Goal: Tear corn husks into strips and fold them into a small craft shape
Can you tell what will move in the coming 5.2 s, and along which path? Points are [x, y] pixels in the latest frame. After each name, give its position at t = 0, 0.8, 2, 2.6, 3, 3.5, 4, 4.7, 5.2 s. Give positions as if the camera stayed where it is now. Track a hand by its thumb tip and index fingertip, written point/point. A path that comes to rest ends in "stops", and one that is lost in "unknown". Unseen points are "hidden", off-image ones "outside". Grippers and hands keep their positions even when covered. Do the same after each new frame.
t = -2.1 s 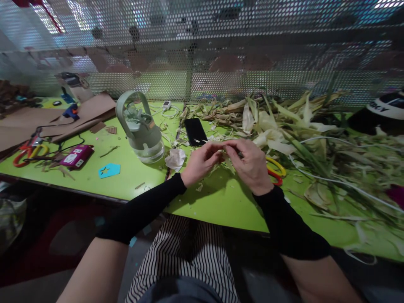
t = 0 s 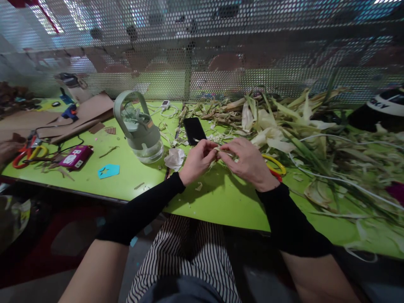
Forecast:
pale corn husk strip: [217, 149] [215, 152] [220, 149] [221, 149] [222, 148] [223, 149] [220, 145] [226, 154] [222, 152]
left hand: [217, 149]/[216, 147] [219, 147]/[213, 148] [218, 149]/[214, 147] [223, 150]/[214, 150] [220, 150]/[212, 150] [222, 150]/[215, 150] [218, 147]/[210, 150] [218, 158]/[214, 154] [227, 157]/[224, 167]
right hand: [221, 151]/[218, 153] [217, 150]/[216, 152] [221, 145]/[221, 147] [222, 150]/[223, 149] [225, 148]/[224, 147] [224, 148]/[221, 146] [223, 145]/[223, 142] [235, 133]/[230, 143] [227, 143]/[220, 146]

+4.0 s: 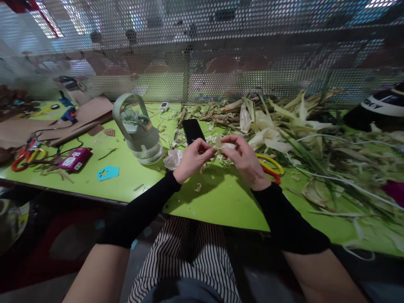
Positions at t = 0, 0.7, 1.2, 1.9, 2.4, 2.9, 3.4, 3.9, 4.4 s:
pale corn husk strip: [218, 146] [224, 155] [220, 152] [224, 156] [214, 145] [221, 150] [219, 148] [214, 150] [208, 146]
left hand: [216, 148]/[208, 151] [216, 159]/[212, 155] [225, 158]/[222, 167] [219, 154]/[224, 160] [210, 144]/[216, 145] [215, 156]/[217, 140] [215, 155]/[218, 142] [213, 157]/[214, 145] [204, 147]/[201, 149]
right hand: [221, 146]/[221, 143] [232, 134]/[228, 143] [224, 144]/[218, 147] [228, 137]/[219, 143] [209, 154]/[214, 140] [212, 154]/[212, 153] [221, 146]/[220, 145] [215, 156]/[211, 141] [212, 152]/[213, 151]

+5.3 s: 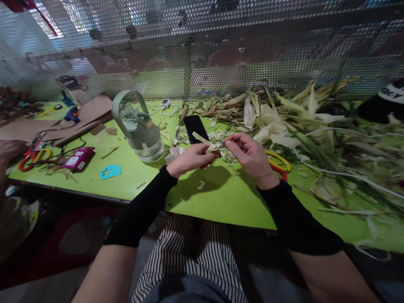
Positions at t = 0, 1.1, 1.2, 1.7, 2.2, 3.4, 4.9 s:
pale corn husk strip: [213, 146] [219, 152] [218, 149] [215, 148] [220, 150] [227, 151] [220, 146]
left hand: [218, 156]/[214, 161] [217, 156]/[216, 155] [219, 151]/[217, 152] [219, 153]/[215, 157] [230, 157]/[221, 155] [227, 155]/[224, 161] [217, 147]/[214, 148]
right hand: [222, 141]/[221, 143] [215, 153]/[219, 147] [216, 151]/[219, 145] [225, 146]/[222, 143] [222, 141]/[224, 143] [223, 140]/[230, 142] [230, 142]/[238, 151]

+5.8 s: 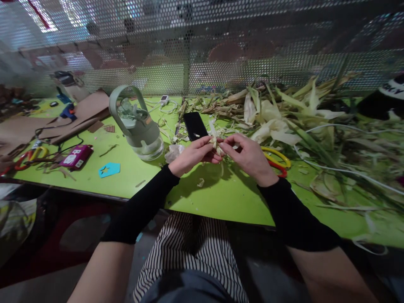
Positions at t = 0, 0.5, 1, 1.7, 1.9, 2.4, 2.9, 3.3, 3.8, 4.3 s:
pale corn husk strip: [217, 146] [217, 148] [219, 146] [224, 141] [220, 146] [220, 144] [224, 143] [228, 149] [225, 147] [223, 145]
left hand: [215, 144]/[225, 142] [216, 154]/[227, 148] [217, 149]/[222, 149] [225, 145]/[218, 148] [222, 147]/[219, 149] [219, 147]/[213, 152] [225, 151]/[223, 154] [226, 160]/[222, 160] [224, 152]/[222, 152] [222, 147]/[221, 149]
right hand: [219, 143]/[224, 148] [215, 145]/[215, 144] [220, 140]/[224, 143] [231, 130]/[234, 135] [220, 143]/[224, 146] [224, 146]/[222, 150] [223, 137]/[228, 144] [224, 135]/[231, 137] [231, 130]/[233, 132] [222, 138]/[228, 138]

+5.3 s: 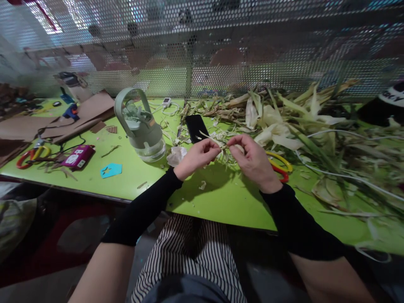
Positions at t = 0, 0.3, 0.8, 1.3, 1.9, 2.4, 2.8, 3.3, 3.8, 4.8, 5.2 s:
left hand: [220, 149]/[218, 151] [223, 147]/[219, 151] [226, 147]/[219, 152] [230, 155]/[223, 156] [224, 151]/[218, 155] [224, 146]/[218, 153] [228, 151]/[221, 157] [231, 154]/[222, 158] [223, 149]/[219, 152] stops
right hand: [228, 147]/[227, 145] [226, 146]/[227, 145] [221, 147]/[224, 149] [220, 145]/[224, 151] [222, 142]/[226, 146] [230, 138]/[234, 142] [232, 136]/[241, 141] [227, 139]/[229, 142] [224, 144]/[225, 149] [221, 152]/[225, 149] [221, 151]/[226, 148]

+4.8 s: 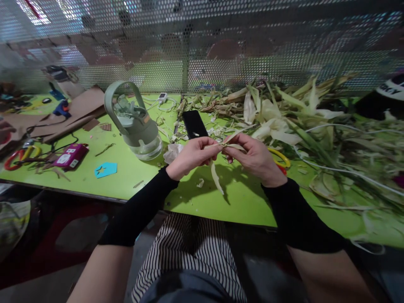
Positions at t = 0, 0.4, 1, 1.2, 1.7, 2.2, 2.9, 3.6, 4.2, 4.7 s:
pale corn husk strip: [222, 146] [222, 145] [225, 145] [226, 145] [223, 136] [222, 148] [227, 147] [227, 149] [223, 144] [219, 143]
left hand: [225, 146]/[217, 152] [224, 148]/[217, 150] [235, 149]/[224, 144] [235, 148]/[223, 147] [219, 136]/[217, 136] [225, 152]/[222, 156] [223, 154]/[221, 162] [227, 150]/[221, 159] [232, 152]/[226, 144] [220, 150]/[220, 148]
right hand: [220, 148]/[223, 145] [220, 147]/[225, 144] [226, 145]/[230, 153] [229, 146]/[237, 157] [229, 140]/[227, 145] [223, 142]/[221, 144] [224, 140]/[229, 148] [225, 138]/[231, 147] [223, 139]/[226, 140] [226, 135]/[230, 135]

